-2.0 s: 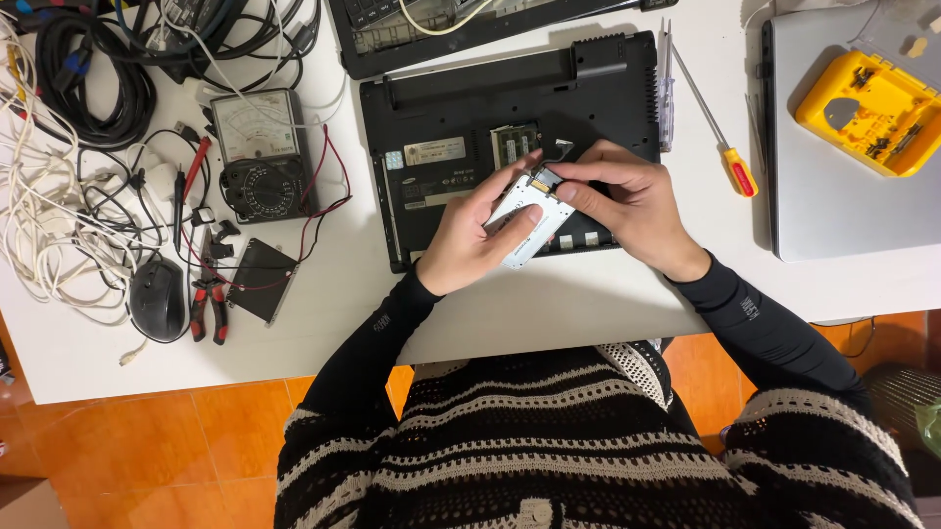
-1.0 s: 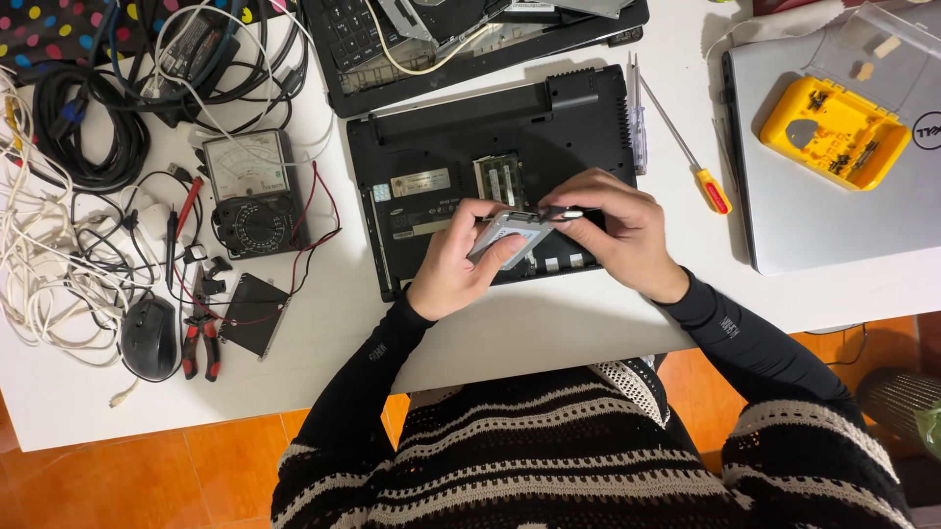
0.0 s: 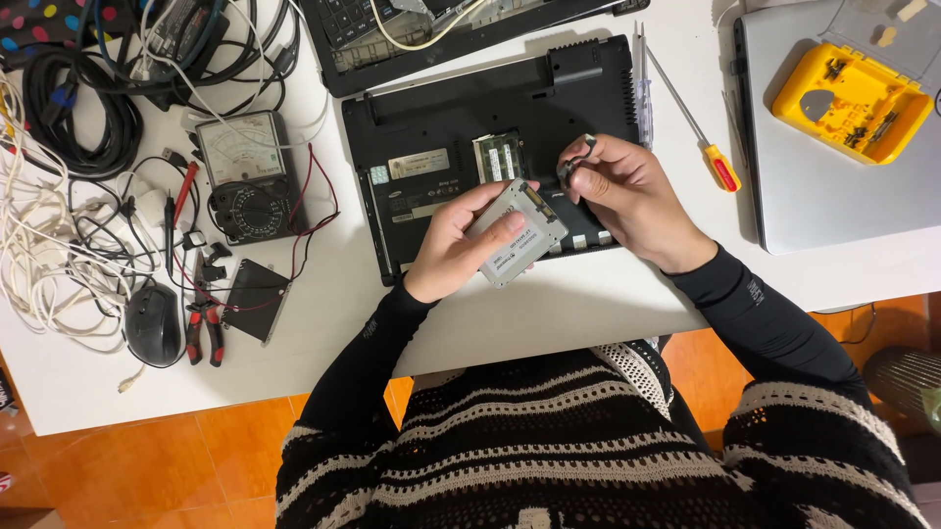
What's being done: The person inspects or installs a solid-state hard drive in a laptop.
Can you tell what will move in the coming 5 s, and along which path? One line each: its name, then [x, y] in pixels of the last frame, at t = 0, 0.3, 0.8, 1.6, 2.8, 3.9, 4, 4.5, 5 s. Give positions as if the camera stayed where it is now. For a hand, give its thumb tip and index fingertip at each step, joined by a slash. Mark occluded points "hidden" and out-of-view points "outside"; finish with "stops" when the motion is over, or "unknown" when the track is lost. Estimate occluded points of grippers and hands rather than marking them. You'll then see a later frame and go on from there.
silver solid-state drive: [516, 234] [516, 238] [508, 252] [508, 252] [507, 248] [507, 246] [506, 242] [508, 223] [510, 226]
black SATA connector cable: [569, 172] [569, 175] [544, 194] [528, 205] [519, 204] [522, 201] [526, 197] [533, 185] [535, 186]
left hand: [520, 221]/[536, 190] [517, 224]/[536, 194] [510, 221]/[519, 211] [516, 230]/[513, 218] [497, 218]/[496, 186] [495, 218]/[490, 180] [506, 232]/[490, 177] [513, 221]/[503, 178] [516, 224]/[506, 178]
right hand: [577, 178]/[570, 166] [582, 171]/[569, 165] [565, 201]/[571, 189] [540, 223]/[527, 194] [534, 222]/[523, 193] [536, 218]/[525, 190] [540, 213]/[529, 184] [545, 200]/[538, 172] [548, 202]/[539, 174]

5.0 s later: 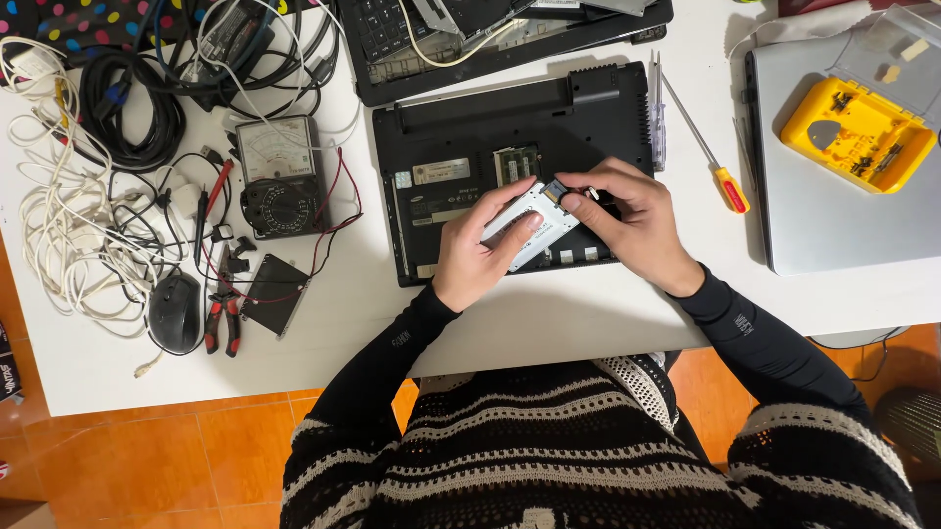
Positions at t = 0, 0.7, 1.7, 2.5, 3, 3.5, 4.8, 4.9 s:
black SATA connector cable: [557, 190] [552, 201] [542, 193] [540, 192] [542, 189] [542, 184] [532, 179] [532, 180]
left hand: [538, 223]/[531, 180] [533, 225]/[527, 187] [522, 217]/[515, 180] [523, 218]/[516, 178] [516, 216]/[508, 173] [513, 216]/[505, 170] [508, 220]/[493, 166] [510, 221]/[494, 168]
right hand: [568, 205]/[562, 179] [561, 215]/[556, 193] [533, 267]/[543, 179] [533, 265]/[542, 179] [528, 276]/[559, 163] [521, 280]/[560, 157] [525, 274]/[562, 163] [522, 277]/[559, 173]

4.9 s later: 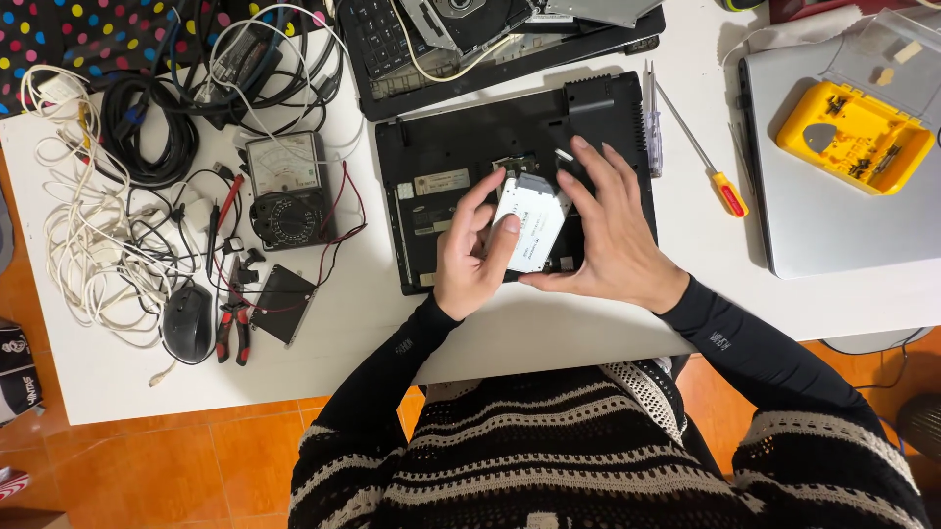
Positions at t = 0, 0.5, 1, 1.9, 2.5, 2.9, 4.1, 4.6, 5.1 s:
silver solid-state drive: [529, 223] [538, 230] [539, 233] [518, 218] [525, 211] [520, 216] [538, 223] [527, 203] [513, 205]
black SATA connector cable: [535, 184] [547, 194] [546, 195] [563, 203] [565, 200] [560, 200] [564, 186] [525, 180] [481, 173]
left hand: [514, 224]/[498, 172] [530, 234]/[515, 185] [529, 239]/[516, 185] [548, 260]/[512, 175] [540, 237]/[516, 176] [540, 238]/[516, 178] [514, 221]/[513, 197] [502, 213]/[501, 191] [523, 226]/[487, 140]
right hand: [527, 280]/[561, 176] [527, 276]/[555, 171] [525, 276]/[547, 180] [571, 218]/[566, 201] [570, 211]/[563, 201] [569, 215]/[560, 201] [577, 204]/[562, 188] [567, 219]/[556, 210] [531, 281]/[531, 222]

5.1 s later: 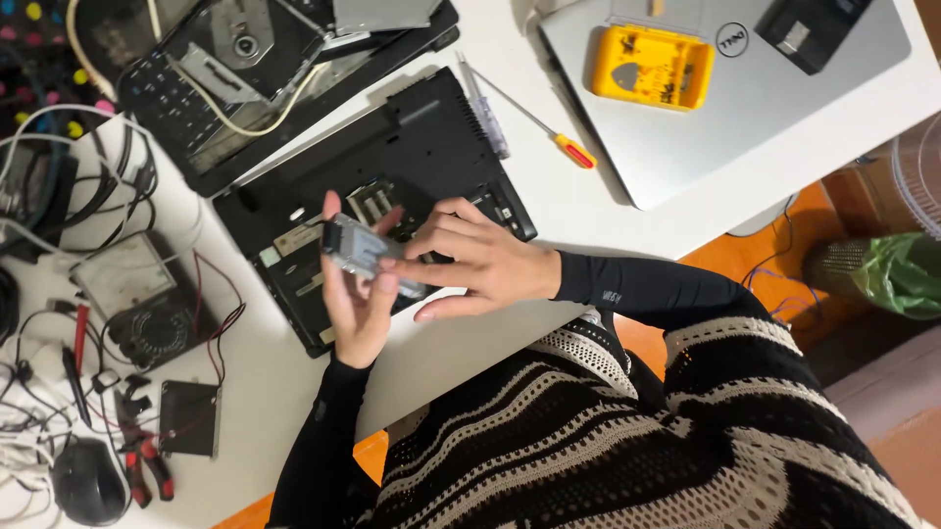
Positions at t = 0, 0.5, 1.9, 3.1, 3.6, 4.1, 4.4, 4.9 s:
silver solid-state drive: [375, 256] [335, 253] [309, 278] [299, 277] [290, 270] [319, 283] stops
black SATA connector cable: [332, 237] [288, 237] [265, 258] [257, 247] [242, 245] [271, 259] stops
screwdriver with yellow and red handle: [557, 138] [557, 138] [557, 138] [641, 166] [696, 160] [741, 155] [745, 157] [755, 159]
left hand: [394, 271]/[327, 201] [334, 271]/[303, 212] [301, 295]/[270, 238] [300, 288]/[264, 240] [305, 277]/[223, 245] [334, 290]/[268, 256] stops
right hand: [422, 320]/[394, 267] [485, 145]/[489, 149] [585, 159]/[586, 158] [656, 170]/[665, 169] unknown

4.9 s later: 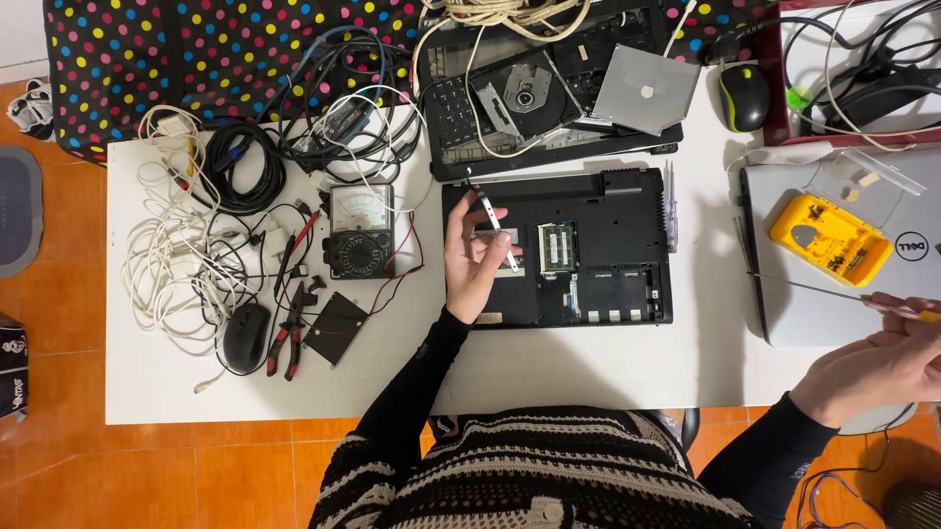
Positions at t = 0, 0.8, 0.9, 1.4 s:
silver solid-state drive: [496, 226] [495, 225] [497, 224] [504, 209]
black SATA connector cable: [478, 191] [479, 190] [483, 189] [493, 173]
screwdriver with yellow and red handle: [912, 313] [922, 316] [928, 325] outside
left hand: [506, 236]/[475, 191] [507, 233]/[480, 189] [508, 234]/[482, 188] [514, 210]/[487, 167]
right hand: [935, 330]/[893, 324] outside/[912, 318] outside/[926, 322] outside

